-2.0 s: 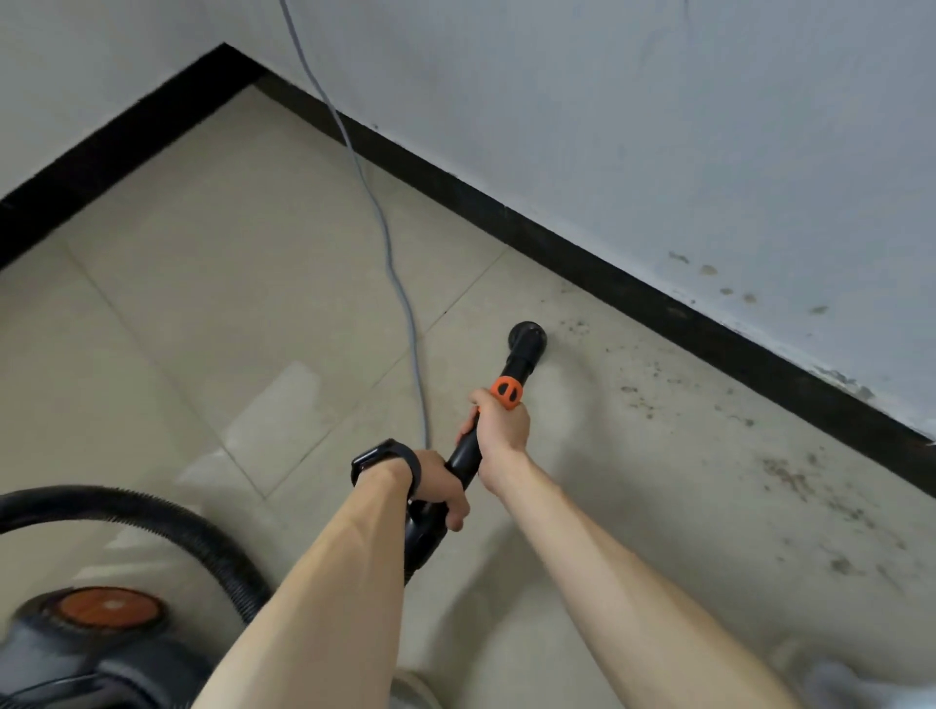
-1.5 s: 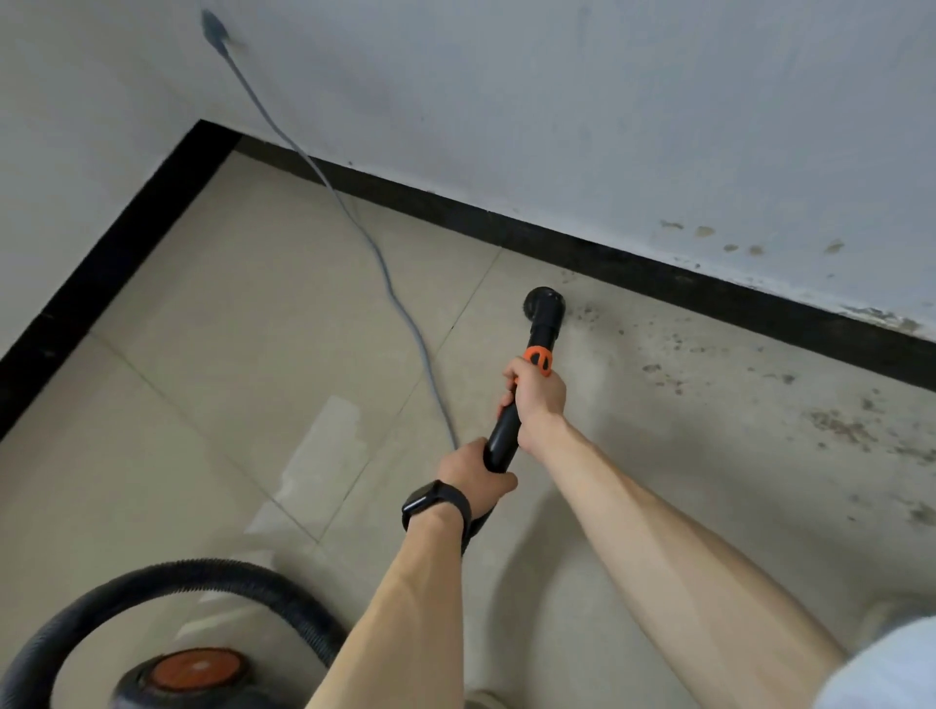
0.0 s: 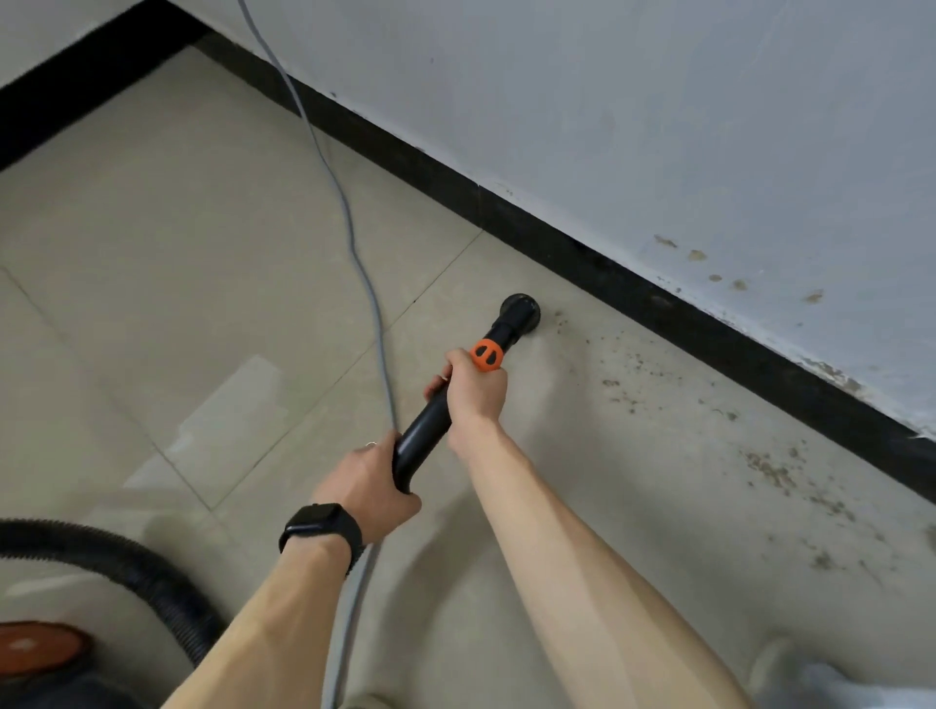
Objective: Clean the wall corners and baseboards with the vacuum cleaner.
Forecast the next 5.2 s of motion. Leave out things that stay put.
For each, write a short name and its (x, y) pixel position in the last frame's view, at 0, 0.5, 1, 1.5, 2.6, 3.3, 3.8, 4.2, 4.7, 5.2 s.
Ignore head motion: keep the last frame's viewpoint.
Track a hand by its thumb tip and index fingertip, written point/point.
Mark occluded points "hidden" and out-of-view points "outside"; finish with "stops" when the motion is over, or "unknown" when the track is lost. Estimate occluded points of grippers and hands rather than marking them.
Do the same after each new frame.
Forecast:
black vacuum hose with orange-trimmed handle and brush nozzle: (426, 431) (459, 484) (503, 444) (497, 425) (447, 544) (526, 473) (522, 448) (469, 441) (430, 537) (502, 533)
left hand: (410, 495)/(399, 462) (447, 525)/(427, 506) (484, 476)/(468, 461) (484, 451)/(464, 434) (438, 577)/(420, 551) (510, 500)/(495, 478) (509, 474)/(491, 456) (455, 484)/(435, 471) (407, 575)/(391, 546) (484, 577)/(470, 545)
right hand: (448, 368)/(454, 368) (473, 418)/(484, 421) (512, 382)/(521, 388) (511, 367)/(518, 366) (470, 480)/(480, 480) (548, 414)/(556, 416) (546, 393)/(553, 394) (479, 374)/(495, 370) (468, 470)/(485, 469) (530, 467)/(539, 463)

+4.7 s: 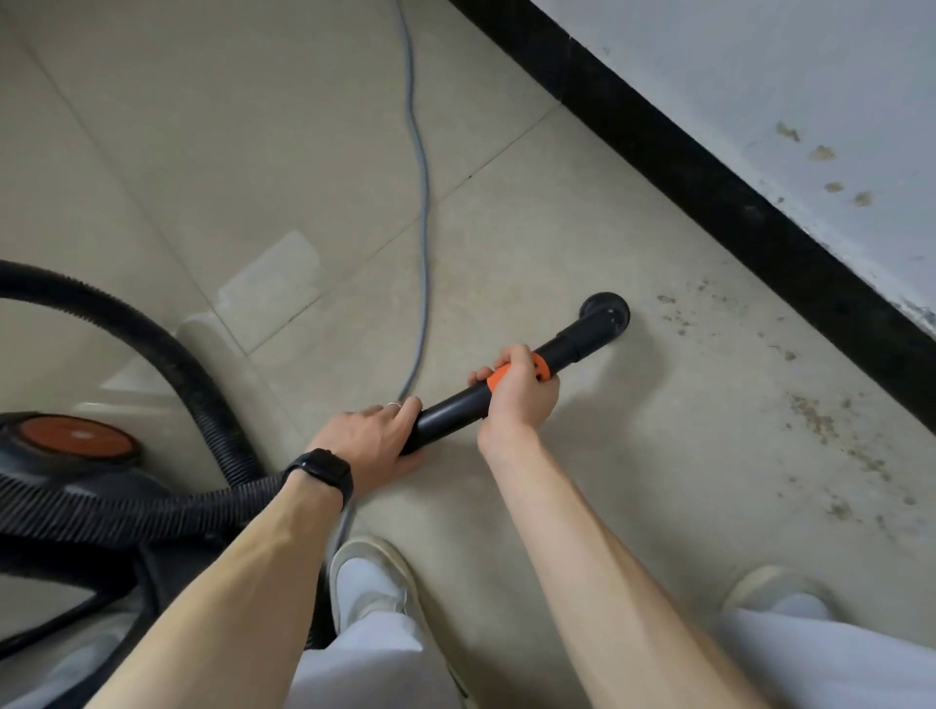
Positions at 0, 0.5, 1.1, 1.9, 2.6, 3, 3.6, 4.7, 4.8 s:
black vacuum hose with orange-trimmed handle and brush nozzle: (450, 414) (522, 423) (575, 386) (556, 326) (518, 429) (556, 411) (640, 407) (538, 400) (534, 409)
left hand: (424, 443)/(412, 415) (497, 459)/(488, 428) (546, 413)/(536, 386) (527, 364)/(514, 342) (486, 461)/(479, 428) (523, 443)/(513, 412) (597, 432)/(592, 408) (508, 435)/(496, 405) (503, 439)/(495, 408)
right hand: (499, 358)/(516, 361) (562, 366)/(572, 364) (619, 330)/(627, 328) (586, 263)/(602, 263) (562, 375)/(574, 373) (598, 352)/(607, 350) (683, 348)/(693, 352) (577, 340)/(588, 339) (579, 348)/(589, 350)

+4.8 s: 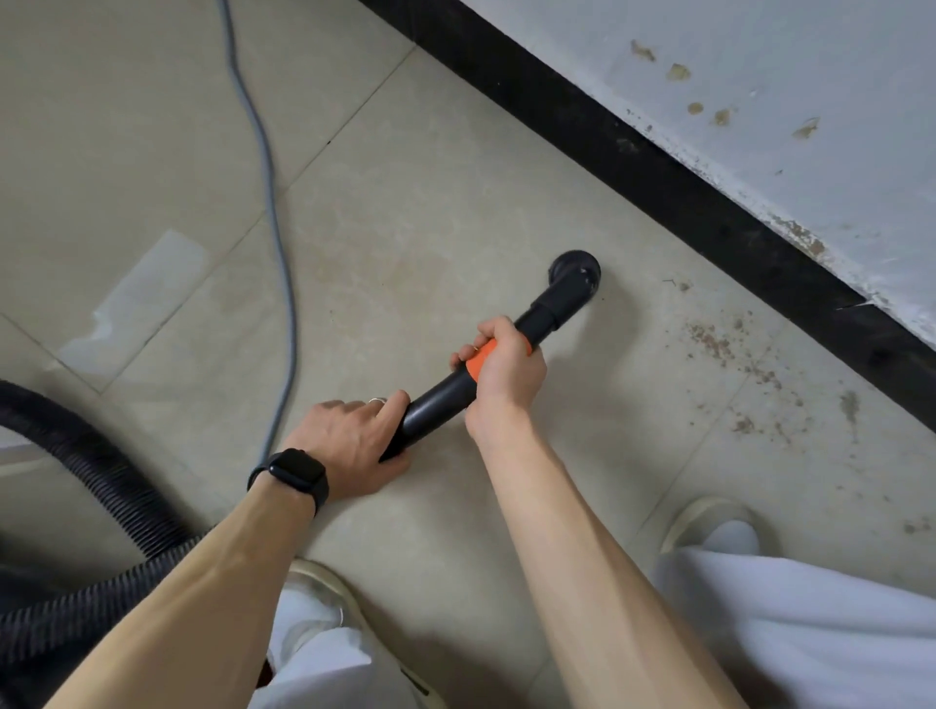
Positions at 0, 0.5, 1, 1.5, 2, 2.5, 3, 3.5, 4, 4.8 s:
black vacuum hose with orange-trimmed handle and brush nozzle: (437, 405) (444, 458) (465, 454) (518, 414) (525, 386) (457, 338) (396, 329) outside hidden hidden
left hand: (410, 443)/(396, 411) (401, 490)/(394, 452) (426, 488)/(419, 452) (478, 448)/(468, 422) (486, 426)/(475, 398) (439, 387)/(418, 368) (393, 387)/(369, 368) unknown
right hand: (474, 332)/(485, 332) (504, 400)/(508, 400) (523, 395)/(530, 394) (566, 353)/(573, 352) (566, 321)/(573, 320) (470, 260)/(479, 258) (381, 243)/(394, 247) (844, 408)/(908, 471) unknown

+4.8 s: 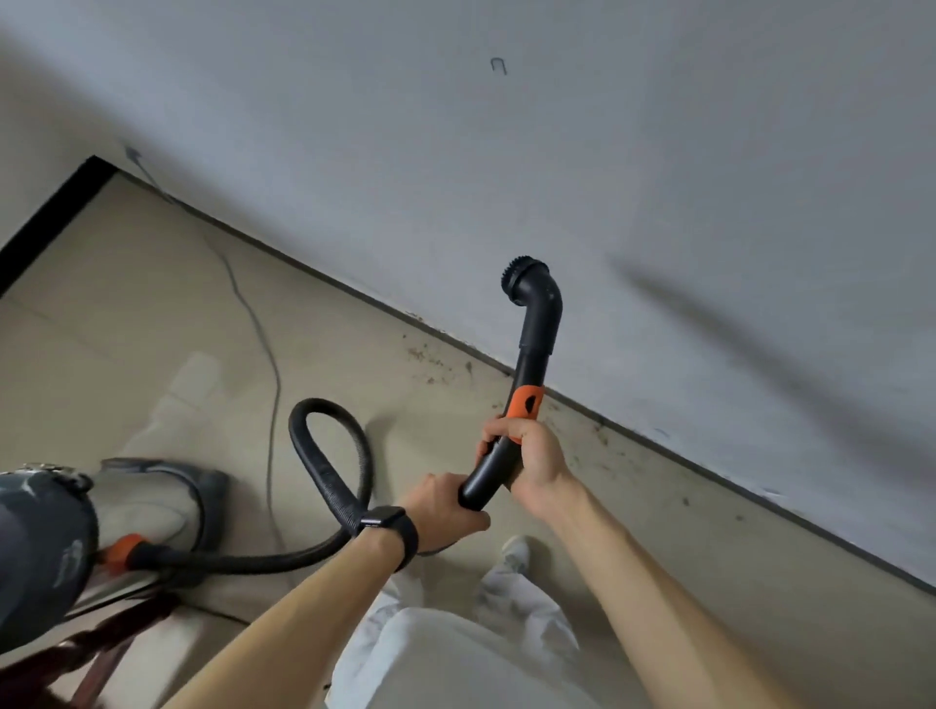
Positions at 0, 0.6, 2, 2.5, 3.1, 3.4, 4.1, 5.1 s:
black vacuum hose with orange-trimmed handle and brush nozzle: (491, 471) (450, 491) (451, 458) (423, 471) (407, 437) (396, 448) (395, 412) (394, 389)
left hand: (486, 521)/(465, 512) (444, 526)/(435, 523) (351, 438)/(349, 430) (392, 457)/(395, 451) (410, 459)/(408, 457) (399, 466)/(399, 465) (390, 424)/(389, 421) (392, 404)/(388, 400)
right hand: (477, 436)/(490, 432) (444, 460)/(452, 459) (440, 421)/(448, 420) (415, 443)/(422, 442) (398, 418)/(406, 419) (391, 428)/(397, 429) (389, 393)/(395, 394) (390, 354)/(401, 354)

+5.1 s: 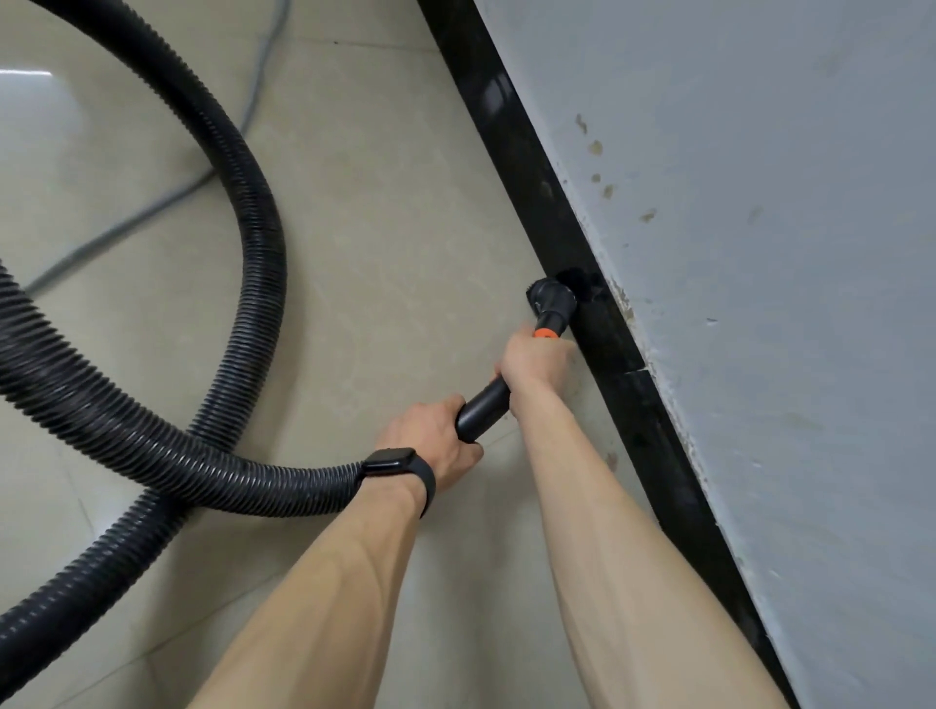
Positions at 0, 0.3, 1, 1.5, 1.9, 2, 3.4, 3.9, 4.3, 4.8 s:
black vacuum hose with orange-trimmed handle and brush nozzle: (484, 408) (491, 448) (470, 406) (475, 390) (478, 412) (478, 404) (406, 481) (464, 451) (497, 451) (381, 471)
left hand: (470, 442)/(462, 425) (466, 479)/(460, 460) (439, 454)/(434, 442) (471, 442)/(459, 433) (469, 465)/(464, 452) (464, 458)/(458, 443) (358, 529)/(357, 514) (427, 493)/(425, 478) (465, 488)/(468, 475) (329, 524)/(334, 509)
right hand: (528, 331)/(541, 348) (541, 372)/(546, 392) (493, 356)/(496, 362) (487, 322)/(517, 338) (504, 355)/(525, 370) (501, 346)/(518, 360) (457, 429)/(468, 434) (511, 403)/(518, 406) (539, 400)/(543, 403) (443, 416)/(448, 417)

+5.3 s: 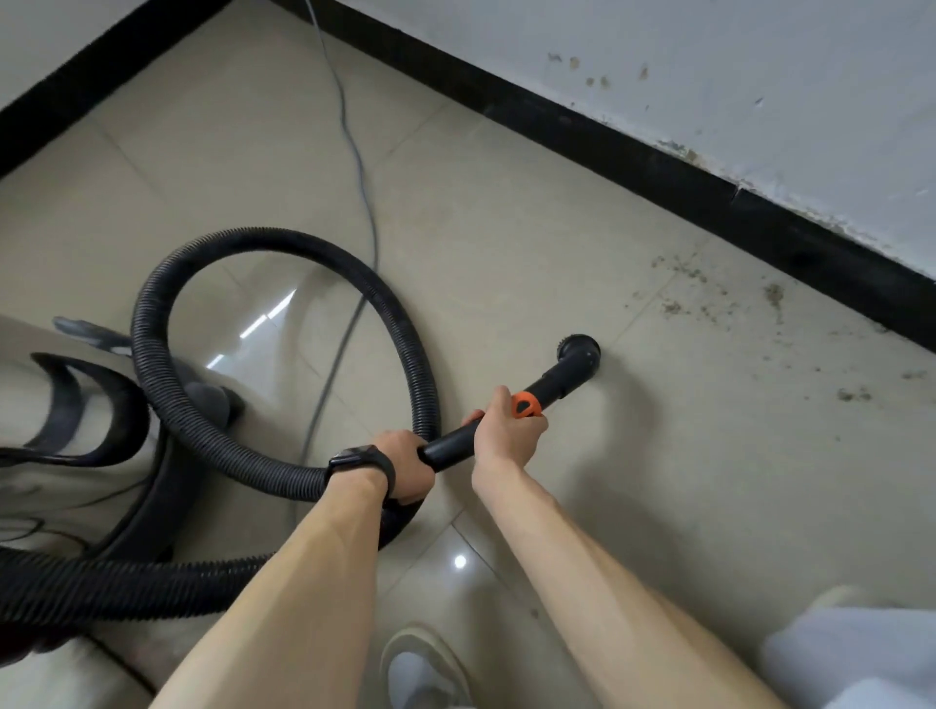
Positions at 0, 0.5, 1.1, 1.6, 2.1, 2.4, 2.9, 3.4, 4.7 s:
black vacuum hose with orange-trimmed handle and brush nozzle: (453, 446) (504, 414) (540, 381) (563, 357) (588, 338) (599, 324) (516, 386) (526, 426) (590, 371)
left hand: (413, 484)/(421, 483) (464, 458)/(467, 449) (507, 418)/(510, 411) (539, 383)/(531, 371) (573, 355)/(558, 346) (576, 352)/(569, 339) (492, 415)/(485, 402) (499, 448)/(491, 431) (557, 391)/(553, 376)
right hand: (502, 397)/(513, 407) (549, 367)/(560, 375) (578, 334)/(585, 335) (602, 307)/(609, 309) (632, 287)/(640, 293) (631, 268)/(637, 273) (557, 333)/(568, 338) (566, 378)/(582, 380) (620, 322)/(636, 326)

